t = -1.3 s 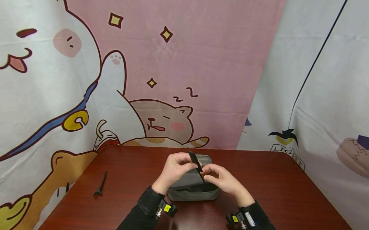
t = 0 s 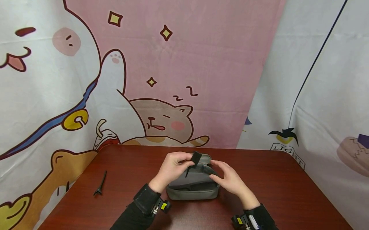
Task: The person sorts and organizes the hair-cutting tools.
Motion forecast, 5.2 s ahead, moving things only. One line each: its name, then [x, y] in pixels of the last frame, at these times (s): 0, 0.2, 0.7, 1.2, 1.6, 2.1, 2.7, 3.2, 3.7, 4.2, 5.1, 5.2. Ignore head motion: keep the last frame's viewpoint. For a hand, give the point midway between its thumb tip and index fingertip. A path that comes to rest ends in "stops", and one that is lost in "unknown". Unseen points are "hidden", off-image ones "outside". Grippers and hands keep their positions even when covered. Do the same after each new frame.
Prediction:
black tail comb: [193, 163] [192, 164] [192, 164] [192, 165] [194, 166] [197, 169] [199, 176] [200, 182] stops
left hand: [197, 163] [197, 163] [197, 164] [197, 165] [198, 167] [200, 169] [202, 175] [200, 180] [198, 180] [198, 179] [181, 170] [177, 170]
right hand: [212, 169] [214, 170] [216, 172] [218, 175] stops

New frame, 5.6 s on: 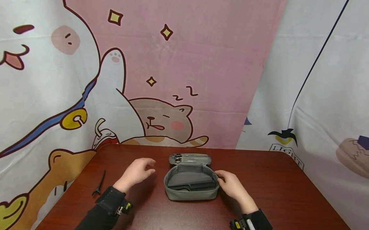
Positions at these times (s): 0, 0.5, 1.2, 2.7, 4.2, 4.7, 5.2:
black hair clip: [100, 184] [100, 184] hidden hidden [107, 183] [108, 185] [119, 171]
left hand: [156, 168] [135, 163] [112, 169] [105, 174] [106, 183] [104, 184] [117, 174]

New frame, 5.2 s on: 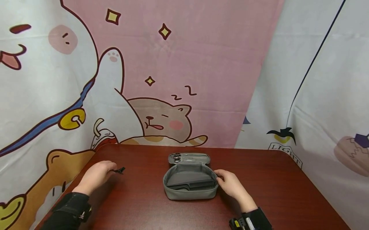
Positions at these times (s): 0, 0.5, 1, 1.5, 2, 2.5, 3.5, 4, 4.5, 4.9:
black hair clip: [117, 171] [129, 164] [145, 160] [163, 159] [182, 166] [192, 169] [195, 170] [198, 168] [199, 166] [194, 162]
left hand: [116, 174] [129, 168] [146, 162] [165, 161] [184, 167] [194, 173] [192, 170] [180, 163] [172, 167] [171, 172]
right hand: [216, 177] [216, 171] [210, 163] [203, 161] [199, 162] [198, 164] [200, 164] [202, 163] [200, 161] [194, 162]

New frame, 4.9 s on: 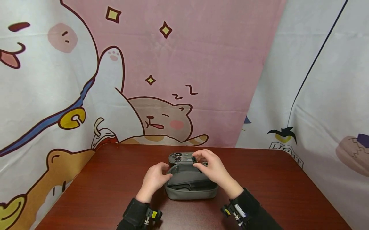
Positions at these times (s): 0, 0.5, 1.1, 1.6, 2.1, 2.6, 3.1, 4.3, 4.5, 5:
black hair clip: [195, 162] [189, 165] [186, 168] [186, 173] [194, 178] stops
left hand: [172, 172] [171, 175] [169, 176] [169, 177] [169, 177] [169, 177] [170, 177] [169, 161] [170, 160] [172, 161]
right hand: [195, 162] [189, 167] [186, 170] [186, 175] [186, 172] [189, 168] [200, 163] [214, 160] stops

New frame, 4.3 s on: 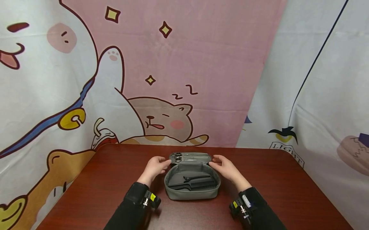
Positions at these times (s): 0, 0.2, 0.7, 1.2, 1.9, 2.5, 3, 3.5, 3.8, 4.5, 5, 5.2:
left hand: [169, 161] [170, 160] [173, 161] [174, 162] [171, 158] [170, 158] [170, 160] [170, 164] [170, 167] [170, 170] stops
right hand: [214, 160] [214, 160] [212, 161] [212, 161] [212, 158] [214, 156] [217, 156] [217, 162] [217, 166] [217, 173] stops

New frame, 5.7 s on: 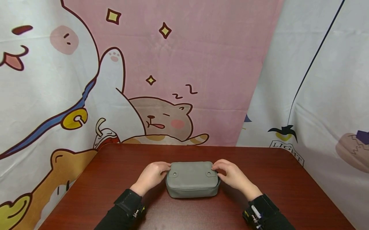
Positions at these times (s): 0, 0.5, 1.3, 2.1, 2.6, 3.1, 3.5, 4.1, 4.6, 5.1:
left hand: [171, 171] [172, 170] [187, 186] [185, 186] [179, 176] [177, 170] [178, 165] [178, 165] unknown
right hand: [217, 173] [215, 168] [206, 165] [206, 167] [208, 169] [209, 174] [208, 177] [208, 177] [209, 176] [208, 180]

